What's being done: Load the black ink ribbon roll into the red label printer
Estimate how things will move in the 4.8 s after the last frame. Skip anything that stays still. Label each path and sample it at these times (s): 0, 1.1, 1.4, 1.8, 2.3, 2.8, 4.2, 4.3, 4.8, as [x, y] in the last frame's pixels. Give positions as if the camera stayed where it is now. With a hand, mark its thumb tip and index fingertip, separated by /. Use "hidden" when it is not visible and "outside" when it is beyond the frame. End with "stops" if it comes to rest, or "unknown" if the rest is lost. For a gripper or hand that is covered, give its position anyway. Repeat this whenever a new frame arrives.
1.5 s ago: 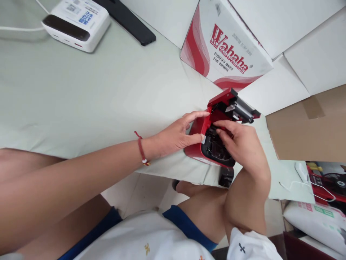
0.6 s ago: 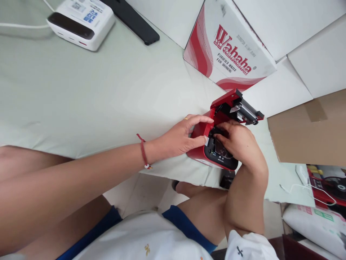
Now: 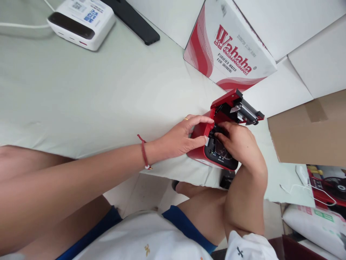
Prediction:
black ink ribbon roll: [221, 141] [233, 139] [236, 142] [239, 145] hidden hidden hidden hidden hidden
black ink ribbon roll: [228, 179] [228, 179] [228, 179] [228, 179] [228, 179] [235, 168] [220, 126] stops
right hand: [219, 133]/[216, 128] [237, 148]/[234, 139] unknown

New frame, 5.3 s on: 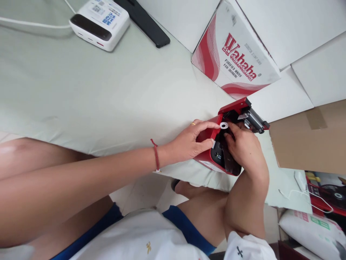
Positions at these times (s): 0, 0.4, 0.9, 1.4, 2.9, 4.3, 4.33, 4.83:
black ink ribbon roll: [225, 130] [228, 128] [225, 140] [223, 140] [231, 153] [224, 148] [225, 147] [225, 141]
left hand: [211, 141]/[220, 130] [210, 141]/[220, 130] [211, 141]/[220, 130] [217, 172]/[230, 170] [213, 140]/[234, 134] [213, 142]/[219, 124] [213, 142]/[219, 125] [213, 142]/[216, 128]
right hand: [226, 133]/[224, 123] [229, 132]/[228, 121] [226, 137]/[218, 131] [262, 122]/[270, 108] [237, 148]/[232, 148] [227, 141]/[219, 135] [226, 139]/[219, 132] [221, 138]/[215, 133]

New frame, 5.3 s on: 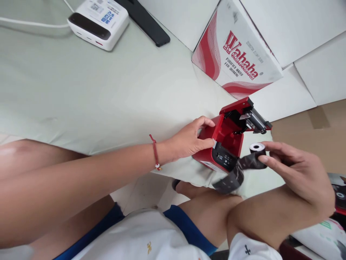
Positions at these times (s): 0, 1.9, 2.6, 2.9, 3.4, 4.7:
black ink ribbon roll: hidden [293, 178] [229, 135] [227, 144] [226, 144] [226, 152]
black ink ribbon roll: [257, 154] [232, 175] stops
left hand: [213, 143]/[214, 129] [215, 142]/[214, 129] [215, 141]/[214, 129] [214, 142]/[214, 129] [215, 142]/[214, 129] [215, 142]/[226, 143]
right hand: [257, 155]/[256, 145] [283, 170]/[278, 154] [230, 135]/[231, 130] [224, 139]/[220, 133] [226, 139]/[221, 135] [238, 149]/[229, 147]

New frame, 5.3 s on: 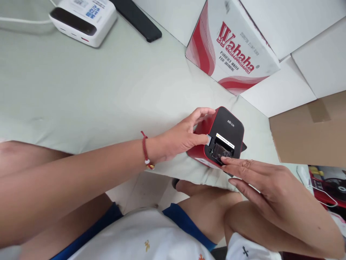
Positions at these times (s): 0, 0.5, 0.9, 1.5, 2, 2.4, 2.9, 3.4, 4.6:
red label printer with hinged lid: [217, 139] [216, 140] [215, 141] [213, 140] [215, 135] [216, 137] [207, 135] [207, 131] [210, 130]
black ink ribbon roll: [221, 152] [220, 141] [223, 139] [243, 142] hidden hidden hidden hidden hidden
black ink ribbon roll: [229, 172] [229, 172] [229, 172] [229, 172] [229, 172] [229, 172] [229, 172] [229, 172] [220, 125]
left hand: [211, 141]/[218, 116] [209, 140]/[212, 122] [209, 140]/[209, 125] [210, 140]/[207, 126] [209, 138]/[207, 126] [211, 138]/[204, 126] [203, 128]/[201, 119] [198, 123]/[195, 118] [190, 127]/[197, 125]
right hand: [237, 175]/[218, 167] [230, 135]/[223, 129] [221, 137]/[218, 130] [238, 136]/[238, 135] [234, 130]/[237, 131] [237, 127]/[242, 128] [231, 125]/[231, 120] [251, 140]/[251, 135] [220, 126]/[216, 114]

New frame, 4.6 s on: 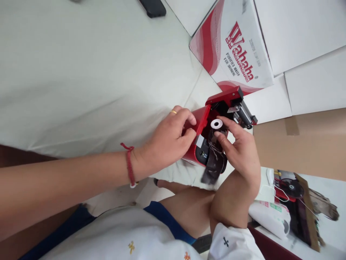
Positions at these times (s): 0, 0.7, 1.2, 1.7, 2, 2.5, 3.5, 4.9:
black ink ribbon roll: [217, 131] [211, 141] [221, 152] [219, 153] [214, 160] [216, 156] [263, 146] [214, 177]
left hand: [188, 129]/[195, 128] [201, 128]/[199, 123] [217, 127]/[216, 142] [197, 136]/[222, 126] [199, 136]/[218, 102] [202, 143]/[217, 112] [201, 140]/[199, 126] [200, 140]/[198, 126]
right hand: [217, 132]/[215, 118] [246, 128]/[260, 107] [228, 155]/[222, 147] [231, 150]/[225, 149] [224, 165]/[213, 160] [224, 153]/[215, 147] [250, 155]/[249, 144] [249, 165]/[242, 153]

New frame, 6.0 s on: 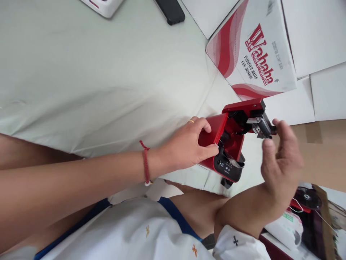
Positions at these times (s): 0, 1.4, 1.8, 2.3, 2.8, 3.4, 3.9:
black ink ribbon roll: [228, 143] [232, 156] [232, 159] [231, 169] [238, 160] [235, 160] [226, 173]
left hand: [215, 147]/[210, 135] [212, 145]/[230, 144] [213, 146]/[233, 141] [214, 145]/[234, 139] [212, 146]/[225, 145] [214, 149]/[225, 144] [214, 148]/[225, 113]
right hand: [263, 144]/[275, 120] [242, 165]/[239, 158] [243, 173]/[238, 174] [244, 189]/[237, 192] [254, 163]/[249, 150] [244, 160]/[236, 153] [241, 191]/[226, 184]

